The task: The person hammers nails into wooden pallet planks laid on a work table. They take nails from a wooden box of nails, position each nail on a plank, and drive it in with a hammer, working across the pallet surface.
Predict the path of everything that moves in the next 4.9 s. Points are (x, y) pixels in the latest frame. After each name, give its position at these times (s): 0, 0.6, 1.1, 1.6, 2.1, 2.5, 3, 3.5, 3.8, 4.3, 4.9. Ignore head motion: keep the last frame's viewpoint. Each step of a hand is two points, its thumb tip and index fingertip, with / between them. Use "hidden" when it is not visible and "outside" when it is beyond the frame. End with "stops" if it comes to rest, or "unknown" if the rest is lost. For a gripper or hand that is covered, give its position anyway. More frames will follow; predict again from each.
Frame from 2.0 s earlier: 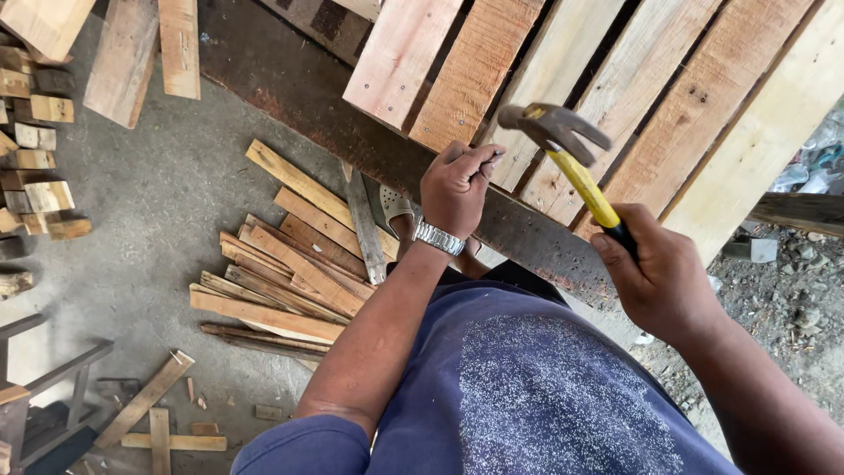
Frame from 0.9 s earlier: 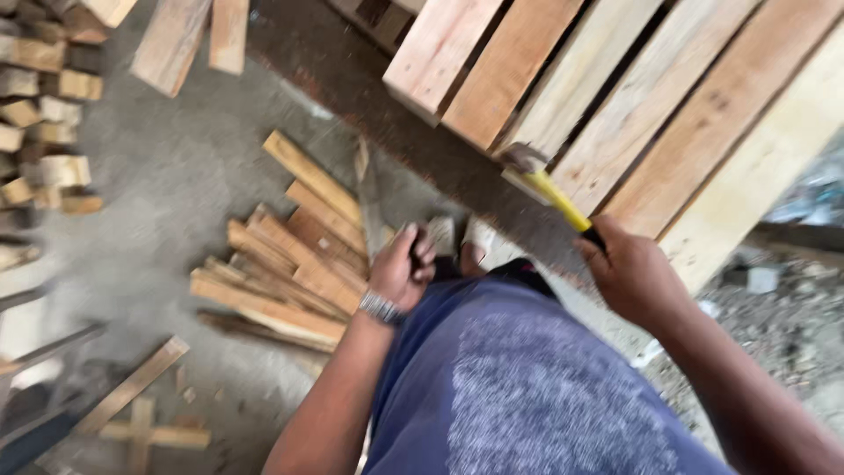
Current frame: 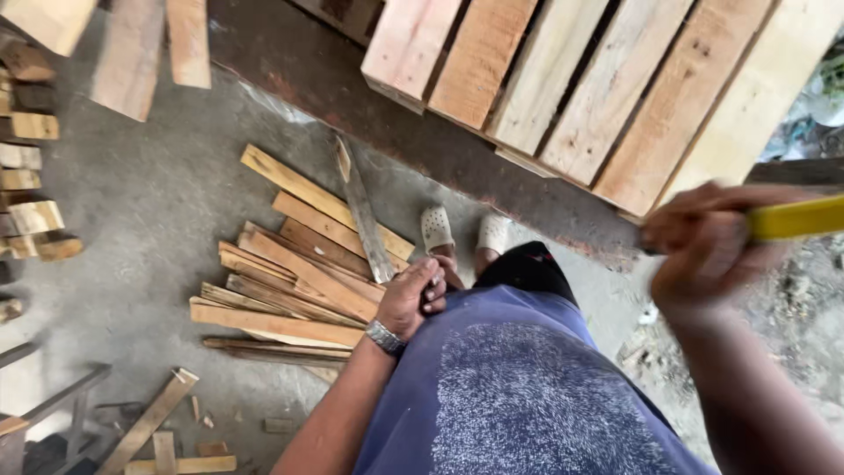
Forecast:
claw hammer with yellow and black handle: (798, 219) (601, 183) (661, 165) (656, 149) (652, 134) (613, 180) (668, 154) (621, 170) (651, 180) (600, 186) (601, 200)
small bunch of dark nails: (430, 285) (483, 179) (559, 149) (505, 205) (489, 228) (492, 177) (553, 159) (554, 158) (495, 187) (484, 294) (473, 302)
left hand: (428, 261)/(441, 266) (506, 174)/(506, 167) (567, 146)/(570, 135) (514, 201)/(513, 205) (500, 243)/(507, 221) (511, 167)/(516, 162) (554, 152)/(567, 137) (555, 153)/(562, 142) (514, 162)/(512, 163) (481, 281)/(487, 271) (477, 281)/(482, 279)
right hand: (657, 188)/(637, 203) (609, 238)/(615, 251) (672, 230)/(677, 222) unknown

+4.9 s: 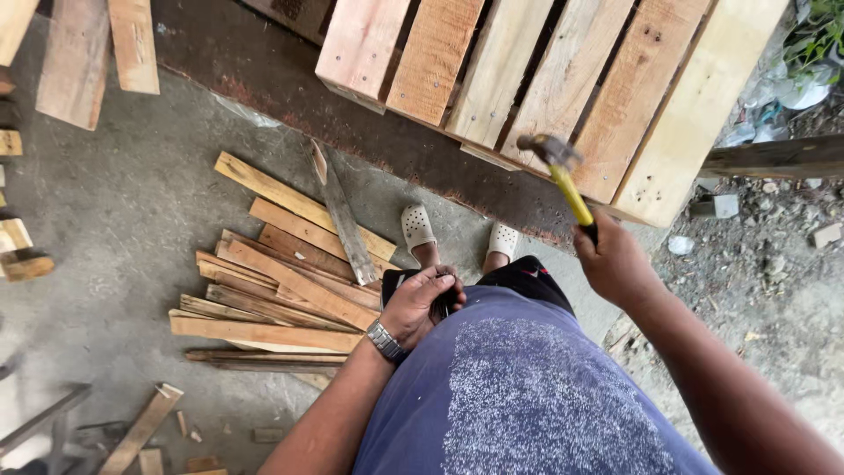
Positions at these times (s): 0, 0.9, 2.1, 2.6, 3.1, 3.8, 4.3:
claw hammer with yellow and black handle: (567, 187) (635, 174) (655, 171) (673, 154) (750, 140) (692, 153) outside
small bunch of dark nails: (443, 298) (508, 215) (571, 154) (574, 158) (572, 161) (496, 282) (479, 264)
left hand: (446, 276)/(452, 275) (519, 215)/(518, 207) (576, 152)/(573, 142) (581, 154)/(584, 144) (575, 157)/(580, 147) (493, 267)/(500, 260) (483, 254)/(485, 249)
right hand: (586, 229)/(591, 239) (658, 227)/(664, 234) (686, 226)/(691, 228) (707, 216)/(710, 206) (748, 203)/(748, 200) (714, 219)/(714, 231) (780, 242)/(753, 253)

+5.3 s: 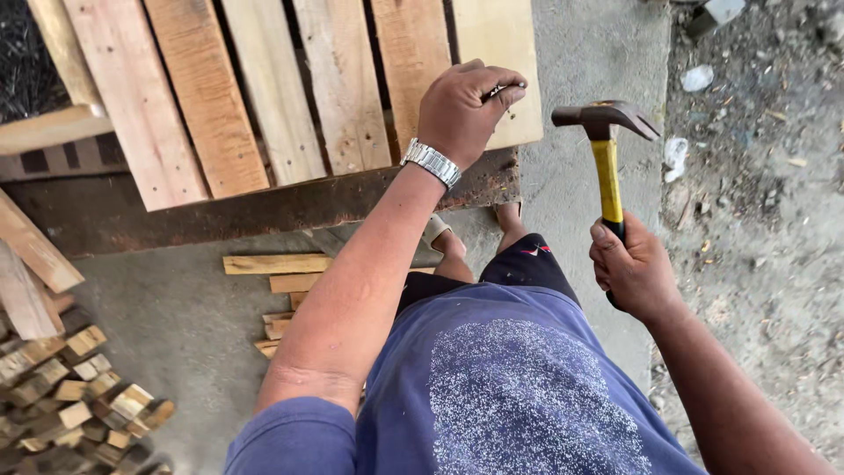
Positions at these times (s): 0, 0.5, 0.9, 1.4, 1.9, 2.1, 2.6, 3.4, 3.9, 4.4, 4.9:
claw hammer with yellow and black handle: (607, 172) (636, 154) (665, 120) (779, 252) (594, 166) (786, 139) outside (645, 168) (597, 151) (698, 131) (602, 140)
small bunch of dark nails: (493, 92) (514, 116) (521, 114) (430, 55) (421, 42) (412, 38) (428, 61) (451, 77) (490, 101) (496, 110) (404, 84)
left hand: (522, 92)/(520, 83) (536, 117)/(531, 109) (537, 117)/(532, 111) (439, 59)/(444, 71) (426, 49)/(433, 59) (420, 35)/(427, 50) (439, 63)/(445, 66) (474, 69)/(467, 62) (505, 100)/(504, 88) (511, 107)/(510, 95) (424, 68)/(430, 62)
right hand: (595, 226)/(596, 239) (631, 223)/(632, 217) (655, 208)/(659, 215) (655, 202)/(657, 213) (622, 210)/(633, 216) (688, 207)/(675, 224) (828, 186)/(781, 205) (632, 229)/(637, 230) (605, 209)/(614, 221) (651, 181)/(655, 182) (644, 173)/(651, 194)

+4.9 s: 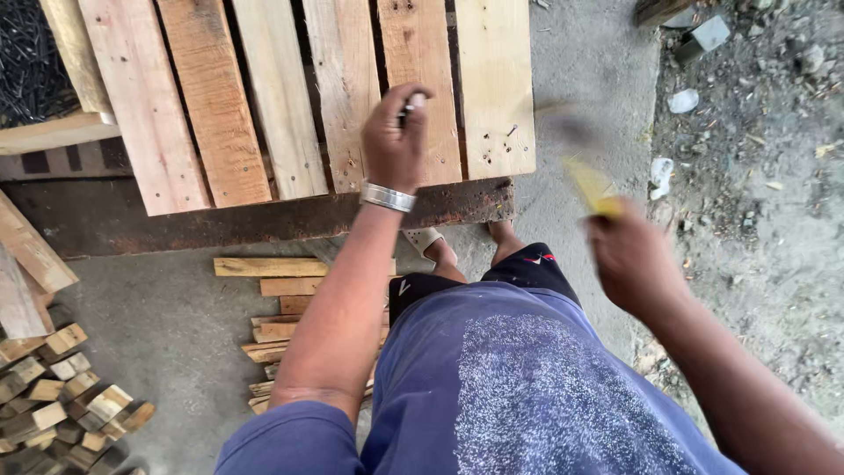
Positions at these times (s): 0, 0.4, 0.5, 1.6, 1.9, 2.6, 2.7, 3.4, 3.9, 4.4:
claw hammer with yellow and black handle: (588, 178) (564, 182) (598, 152) (573, 185) (609, 167) outside outside outside outside outside
small bunch of dark nails: (406, 112) (391, 89) (381, 86) (356, 117) (430, 71) outside outside outside outside outside
left hand: (426, 100)/(432, 92) (395, 93)/(398, 93) (389, 95)/(389, 94) (361, 118)/(365, 118) (435, 67)/(435, 72) outside outside outside outside outside
right hand: (625, 212)/(630, 231) (618, 222)/(616, 235) (634, 219)/(633, 234) (594, 233)/(608, 235) (647, 199)/(657, 199) outside outside outside outside outside

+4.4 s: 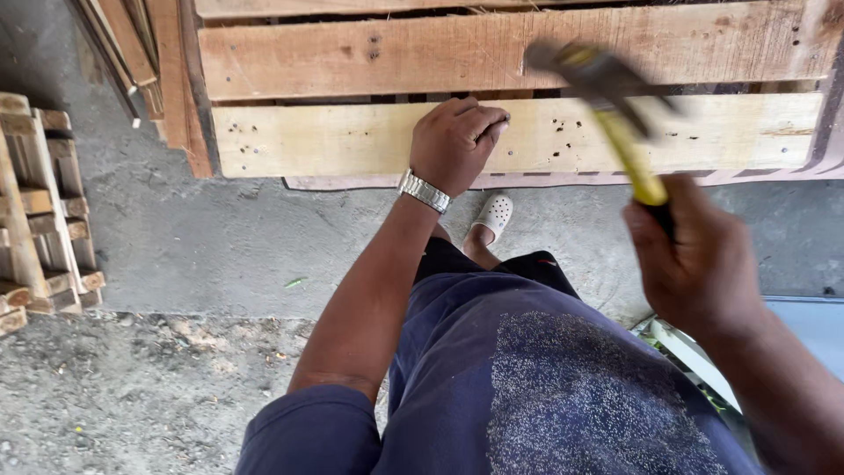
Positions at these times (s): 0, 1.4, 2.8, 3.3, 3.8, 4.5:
claw hammer with yellow and black handle: (620, 137) outside (735, 197) (571, 163) (684, 152) (631, 119)
small bunch of dark nails: (493, 127) (418, 86) (428, 78) (428, 79) (420, 75) (522, 17)
left hand: (498, 126)/(499, 119) (436, 78)/(441, 63) (435, 79)/(445, 64) (435, 82)/(446, 68) (439, 75)/(445, 59) (529, 17)/(534, 11)
right hand: (626, 204)/(637, 208) (729, 163)/(703, 194) (661, 193)/(654, 207) (603, 226)/(615, 233) (643, 193)/(648, 189) (616, 181)/(620, 203)

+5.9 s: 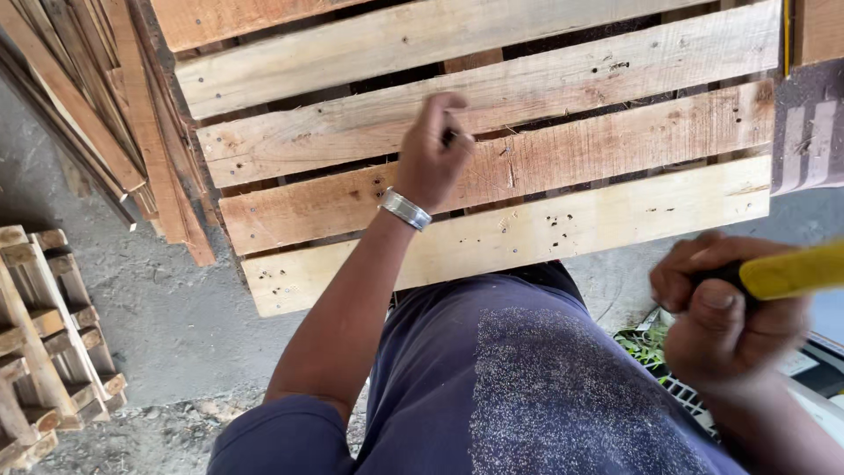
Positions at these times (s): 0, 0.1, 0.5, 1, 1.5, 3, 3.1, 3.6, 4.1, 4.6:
claw hammer with yellow and black handle: (791, 272) (602, 194) (658, 209) (557, 187) (591, 167) (609, 183) (782, 289) (549, 219) (547, 221) (623, 106)
small bunch of dark nails: (448, 135) (421, 125) (408, 204) (388, 182) (420, 182) (404, 147) (409, 145) (418, 148) (459, 92) (491, 77)
left hand: (468, 131)/(469, 109) (423, 119)/(426, 114) (404, 194)/(409, 188) (408, 191)/(413, 180) (430, 180)/(432, 175) (411, 145)/(415, 145) (421, 142)/(427, 141) (434, 144)/(438, 131) (480, 85)/(482, 77) (501, 72)/(503, 71)
right hand: (690, 265)/(671, 248) (599, 229)/(601, 232) (614, 228)/(611, 232) (590, 232)/(602, 243) (595, 232)/(603, 234) (614, 253)/(628, 259) (683, 282)/(663, 263) (579, 271)/(600, 274) (588, 272)/(605, 277) (639, 183)/(654, 190)

